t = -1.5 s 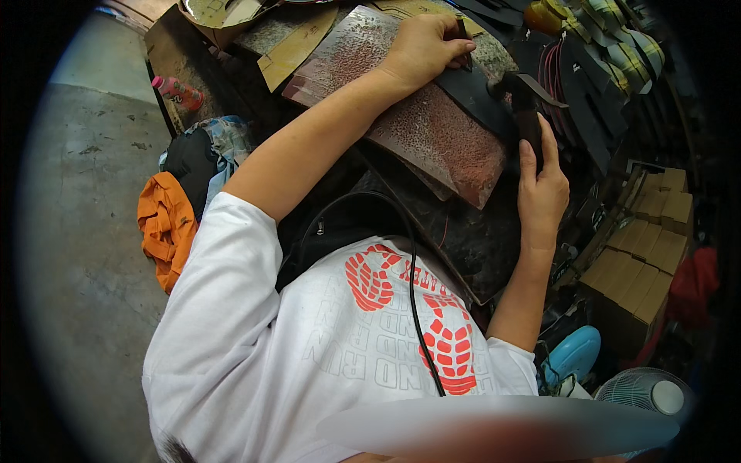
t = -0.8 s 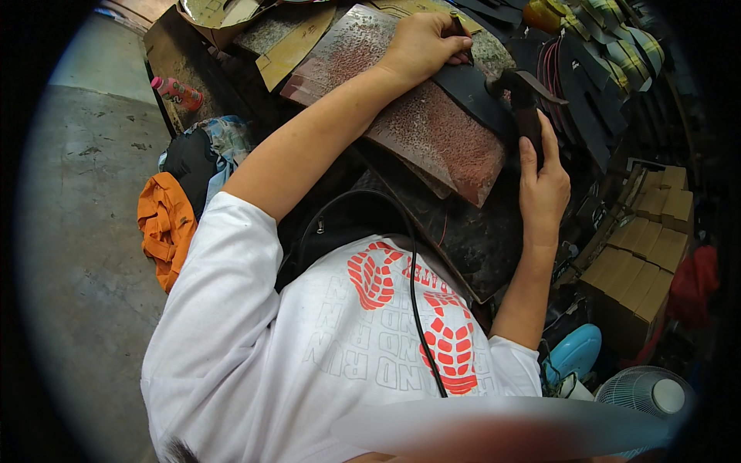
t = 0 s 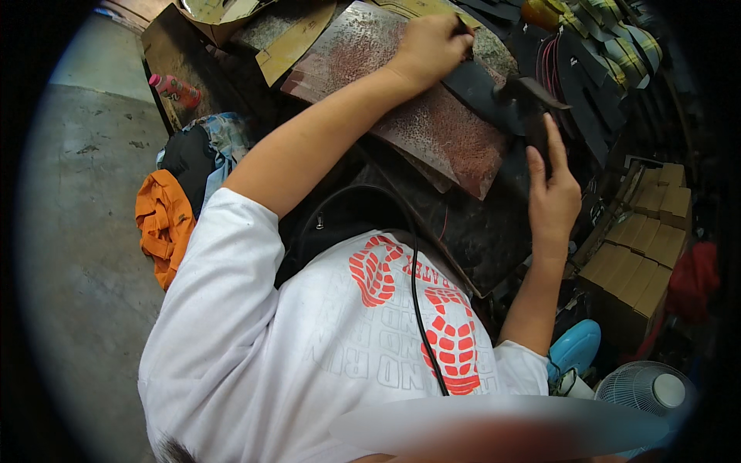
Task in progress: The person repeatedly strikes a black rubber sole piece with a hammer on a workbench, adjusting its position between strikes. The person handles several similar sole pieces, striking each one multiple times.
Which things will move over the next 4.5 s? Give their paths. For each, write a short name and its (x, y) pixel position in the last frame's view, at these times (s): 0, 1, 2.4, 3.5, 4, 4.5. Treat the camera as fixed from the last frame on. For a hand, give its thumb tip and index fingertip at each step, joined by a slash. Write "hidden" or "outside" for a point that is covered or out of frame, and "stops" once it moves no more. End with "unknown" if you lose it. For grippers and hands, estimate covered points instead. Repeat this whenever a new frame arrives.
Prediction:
claw hammer with dark handle: (534, 118) (531, 124) (533, 131) (534, 134) (675, 232) (534, 135)
metal hole punch: (464, 30) (469, 33) (473, 38) (475, 38) (506, 57) (450, 24)
black U-shaped rubber sole piece: (477, 88) (480, 90) (482, 94) (485, 95) (507, 106) (471, 81)
left hand: (466, 35)/(467, 32) (473, 37)/(472, 37) (481, 49)/(476, 45) (483, 46)/(481, 44) (493, 65)/(502, 58) (451, 35)/(448, 36)
right hand: (529, 148)/(550, 117) (529, 157)/(549, 125) (531, 168)/(552, 137) (527, 169)/(552, 138) (642, 181)/(662, 148) (526, 167)/(548, 138)

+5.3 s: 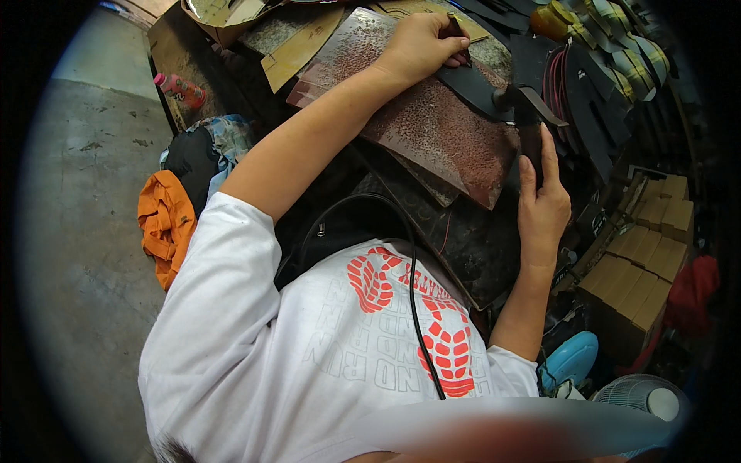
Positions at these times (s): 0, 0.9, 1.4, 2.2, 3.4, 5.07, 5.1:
claw hammer with dark handle: (528, 126) (543, 120) (550, 124) (539, 132) (561, 132) (571, 119) (569, 118)
metal hole punch: (457, 31) (472, 35) (472, 37) (472, 40) (474, 41) (518, 75) (514, 65)
black U-shaped rubber sole piece: (475, 89) (486, 91) (485, 94) (484, 95) (492, 96) (512, 99) (511, 93)
left hand: (469, 43)/(466, 39) (472, 45)/(473, 40) (478, 48)/(473, 41) (480, 48)/(476, 46) (482, 52)/(479, 48) (502, 73)/(510, 63) (503, 73)/(510, 63)
right hand: (524, 158)/(548, 126) (533, 150)/(555, 116) (548, 164)/(570, 130) (533, 163)/(556, 134) (555, 176)/(571, 150) (580, 155)/(591, 133) (561, 153)/(575, 129)

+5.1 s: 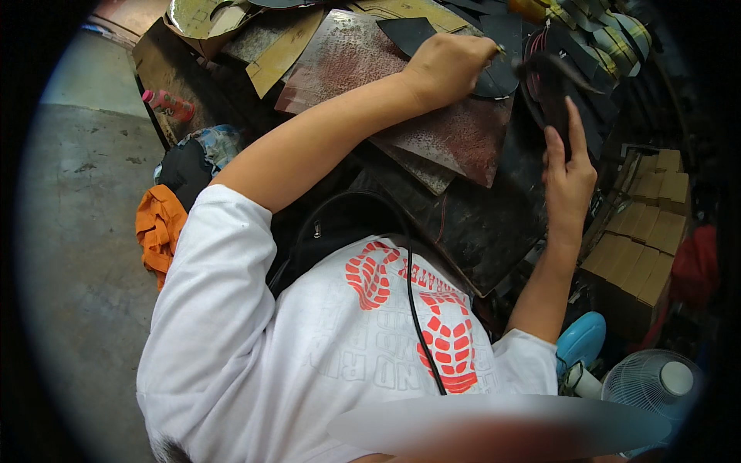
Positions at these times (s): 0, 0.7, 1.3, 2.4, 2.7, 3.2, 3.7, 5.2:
claw hammer with dark handle: (553, 97) (590, 106) (530, 110) (533, 112) (672, 203) (529, 113) (527, 119) (533, 120)
metal hole punch: (494, 51) (470, 37) (466, 33) (473, 37) (494, 42) (484, 36) (478, 24) (423, 35)
black U-shaped rubber sole piece: (494, 79) (486, 82) (480, 83) (481, 84) (493, 84) (484, 83) (483, 81) (472, 93)
left hand: (484, 60)/(491, 49) (477, 48)/(471, 39) (468, 40)/(463, 43) (481, 46)/(479, 42) (493, 57)/(494, 48) (492, 51)/(486, 45) (485, 32)/(474, 28) (424, 28)/(427, 23)
right hand: (549, 133)/(562, 108) (589, 141)/(605, 109) (530, 141)/(546, 110) (531, 148)/(546, 117) (684, 192)/(671, 147) (526, 148)/(544, 115) (521, 145)/(544, 120) (526, 148)/(544, 127)

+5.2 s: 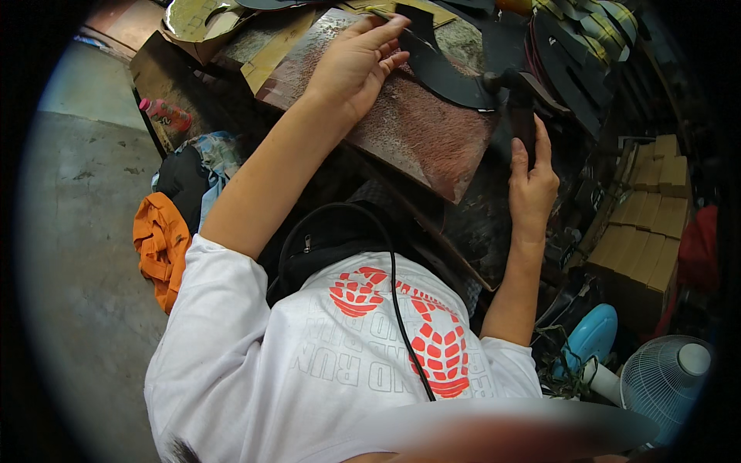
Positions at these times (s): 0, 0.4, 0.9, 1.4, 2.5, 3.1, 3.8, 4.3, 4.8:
claw hammer with dark handle: (521, 111) (519, 113) (504, 112) (505, 110) (498, 109) (661, 193) (507, 111) (533, 92) (503, 112)
metal hole punch: (403, 30) (403, 21) (426, 20) (425, 38) (419, 38) (459, 46) (432, 38) (464, 53) (395, 49)
black U-shaped rubber sole piece: (457, 88) (459, 86) (445, 84) (448, 87) (443, 83) (468, 77) (451, 83) (464, 81) (440, 81)
left hand: (403, 22)/(406, 19) (406, 19)/(406, 20) outside (433, 45)/(432, 42) (428, 42)/(426, 40) (457, 61)/(453, 52) (442, 45)/(440, 43) (462, 66)/(458, 57) (384, 43)/(391, 42)
right hand: (516, 140)/(533, 117) (515, 147)/(533, 122) (500, 149)/(522, 116) (501, 147)/(519, 116) (498, 146)/(517, 109) (622, 171)/(616, 118) (513, 155)/(529, 123) (523, 137)/(546, 103) (496, 150)/(520, 118)

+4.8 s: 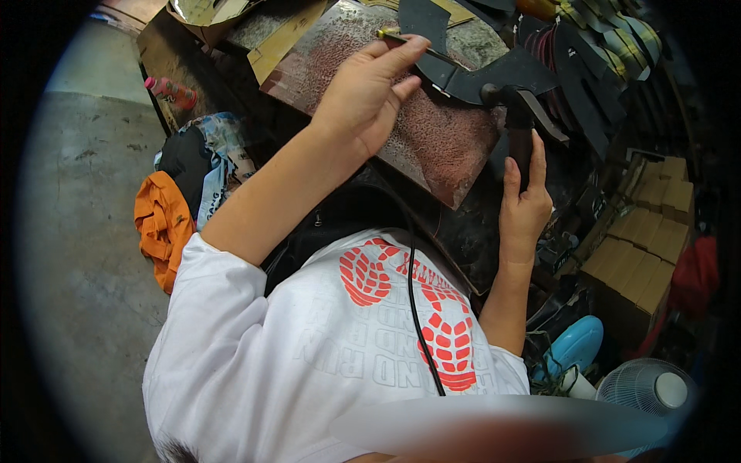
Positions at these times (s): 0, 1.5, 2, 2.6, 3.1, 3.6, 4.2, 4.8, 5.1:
claw hammer with dark handle: (519, 123) (526, 124) (527, 122) (539, 115) (534, 124) (532, 125) (525, 129) (646, 167) (524, 129)
metal hole punch: (424, 50) (454, 34) (454, 37) (479, 44) (463, 41) (474, 45) (455, 41) (494, 60) (458, 44)
black U-shaped rubber sole piece: (462, 84) (465, 87) (468, 91) (479, 98) (470, 94) (476, 98) (466, 95) (481, 105) (465, 97)
left hand: (414, 43)/(420, 42) (461, 42)/(460, 45) (458, 45)/(455, 46) (475, 53)/(476, 47) (464, 51)/(461, 50) (474, 57)/(470, 50) (461, 49)/(458, 52) (482, 72)/(488, 58) (466, 46)/(463, 47)
right hand: (508, 158)/(534, 131) (518, 160)/(541, 131) (519, 160)/(542, 132) (530, 150)/(554, 118) (536, 165)/(563, 132) (528, 159)/(552, 125) (524, 170)/(544, 142) (589, 169)/(617, 131) (523, 168)/(546, 137)

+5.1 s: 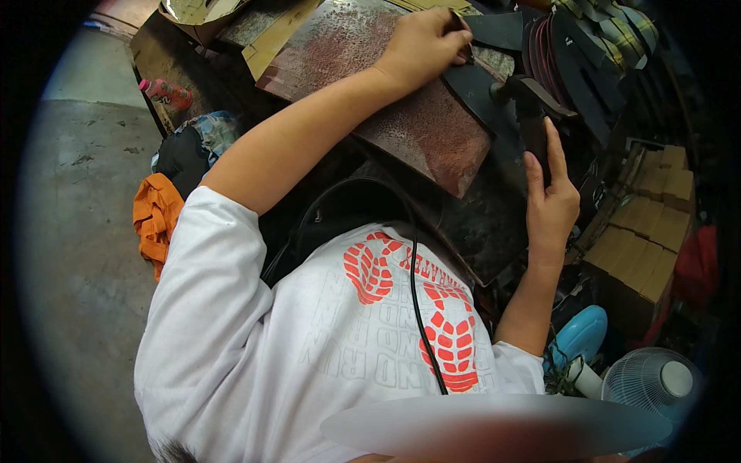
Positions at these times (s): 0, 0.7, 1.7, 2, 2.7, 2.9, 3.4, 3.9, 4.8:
claw hammer with dark handle: (531, 117) (681, 259) (680, 255) (543, 122) (670, 235) (572, 117) (544, 127) (667, 251) (646, 152)
metal hole punch: (460, 29) (492, 38) (491, 40) (480, 33) (493, 38) (513, 56) (484, 36) (518, 54) (508, 40)
black U-shaped rubber sole piece: (469, 83) (486, 91) (489, 93) (482, 91) (491, 96) (502, 100) (485, 94) (500, 99) (495, 97)
left hand: (468, 31)/(464, 31) (486, 53)/(488, 43) (493, 53)/(493, 46) (483, 44)/(484, 40) (489, 51)/(489, 45) (503, 66)/(506, 56) (488, 44)/(482, 48) (509, 65)/(509, 57) (508, 58)/(506, 47)
right hand: (531, 158)/(554, 126) (675, 255)/(673, 173) (665, 252)/(658, 181) (540, 165)/(565, 134) (657, 227)/(657, 186) (557, 167)/(587, 132) (539, 168)/(558, 140) (669, 240)/(638, 183) (623, 204)/(645, 171)

